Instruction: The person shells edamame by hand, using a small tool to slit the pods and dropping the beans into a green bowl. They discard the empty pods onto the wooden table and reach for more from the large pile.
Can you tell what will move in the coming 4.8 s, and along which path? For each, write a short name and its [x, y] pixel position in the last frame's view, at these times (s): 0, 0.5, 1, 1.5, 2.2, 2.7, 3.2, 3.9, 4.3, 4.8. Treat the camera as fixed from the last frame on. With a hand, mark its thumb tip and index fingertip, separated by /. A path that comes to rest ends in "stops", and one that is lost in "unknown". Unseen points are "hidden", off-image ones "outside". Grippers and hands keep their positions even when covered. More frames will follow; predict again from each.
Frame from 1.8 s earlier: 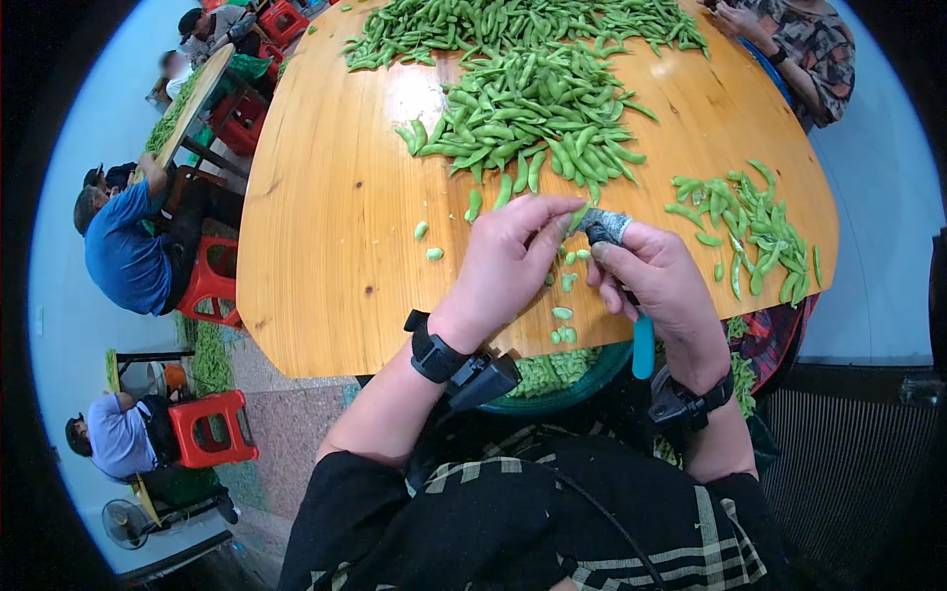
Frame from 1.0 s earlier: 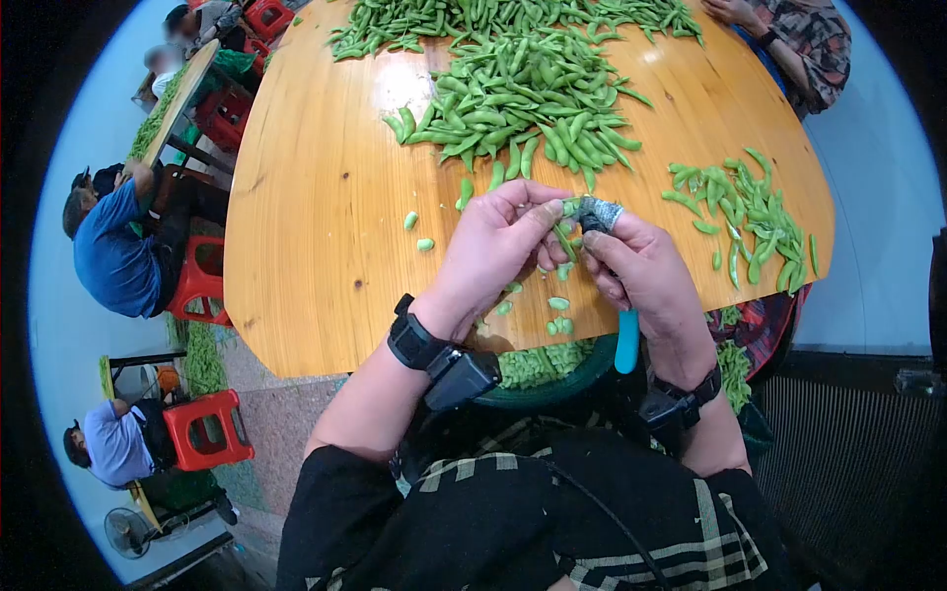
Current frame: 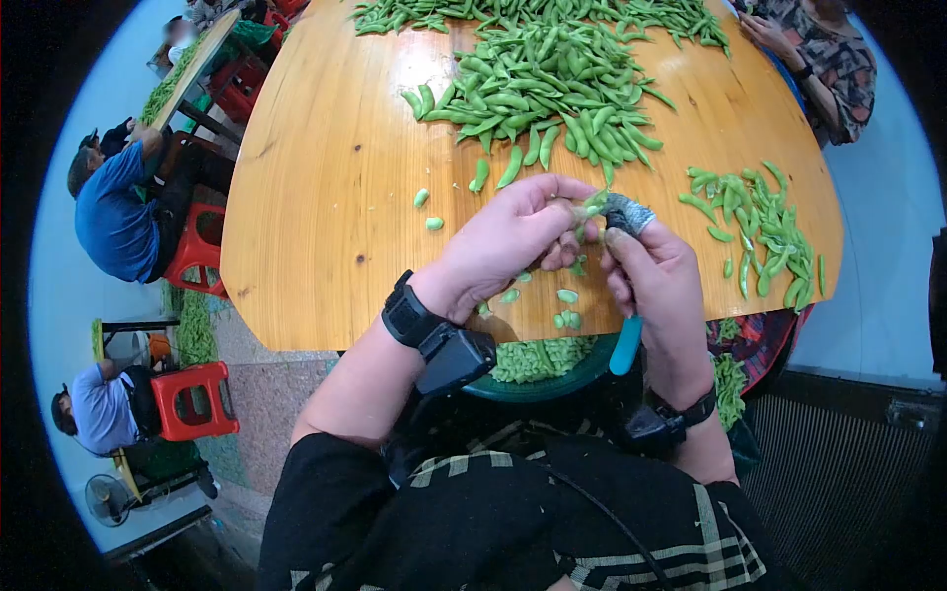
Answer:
small slitting tool with teal handle: [629, 300] [645, 287] [645, 295] [637, 297] [637, 298] [646, 286] [635, 304] [655, 288] [654, 284] [636, 284]
green edamame pod: [589, 210] [613, 195] [610, 201] [600, 204] [591, 196] [588, 205] [570, 222] [569, 263] stops
left hand: [581, 208]/[593, 201] [596, 216]/[597, 203] [596, 216]/[596, 194] [590, 222]/[592, 199] [585, 202]/[589, 201] [595, 218]/[604, 209] [588, 226]/[565, 243] [579, 223]/[560, 247] [558, 216]/[528, 239] [522, 248]/[501, 255]
right hand: [611, 235]/[600, 225] [625, 218]/[615, 210] [622, 236]/[607, 236] [605, 246]/[599, 260] [613, 239]/[593, 233] [625, 263]/[618, 230] [613, 285]/[611, 274] [629, 268]/[622, 241] [631, 262]/[627, 223] [605, 262]/[619, 261]

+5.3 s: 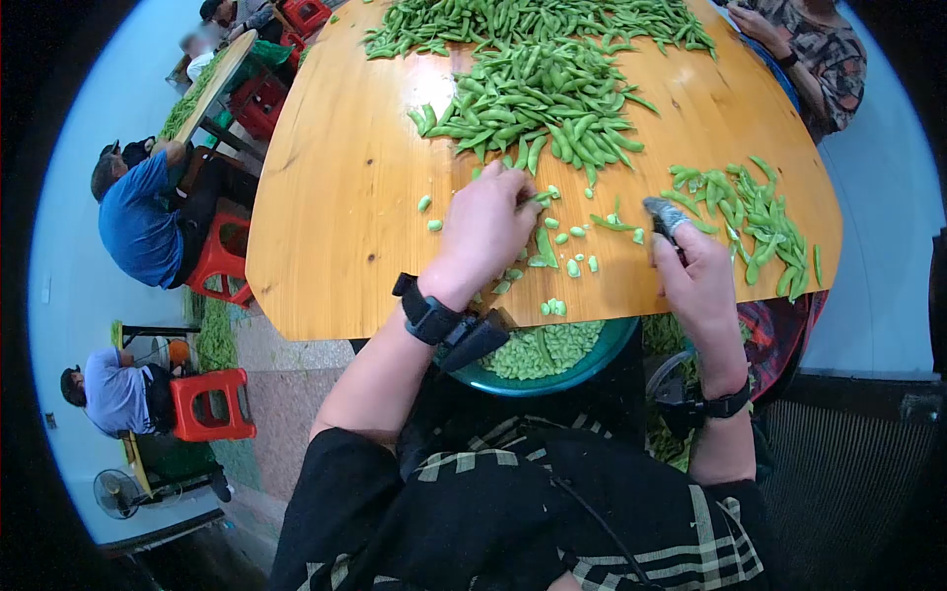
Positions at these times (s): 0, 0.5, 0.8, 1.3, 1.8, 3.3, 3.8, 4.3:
small slitting tool with teal handle: [679, 257] [626, 308] [612, 313] [635, 304] [606, 296] [637, 257] [656, 260] [696, 249]
green edamame pod: [534, 199] [567, 220] [557, 234] [555, 227] [555, 215] [576, 220] [603, 220] hidden
left hand: [532, 204]/[523, 193] [561, 242]/[564, 209] [560, 252]/[566, 215] [543, 219]/[569, 210] [543, 205]/[558, 193] [549, 224]/[546, 220] [547, 218]/[546, 223] [527, 246]/[514, 231]
right hand: [658, 239]/[655, 211] [589, 252]/[582, 266] [579, 257]/[570, 256] [593, 241]/[580, 245] [577, 230]/[563, 232] [600, 208]/[611, 223] [621, 203]/[632, 221] [676, 234]/[677, 211]

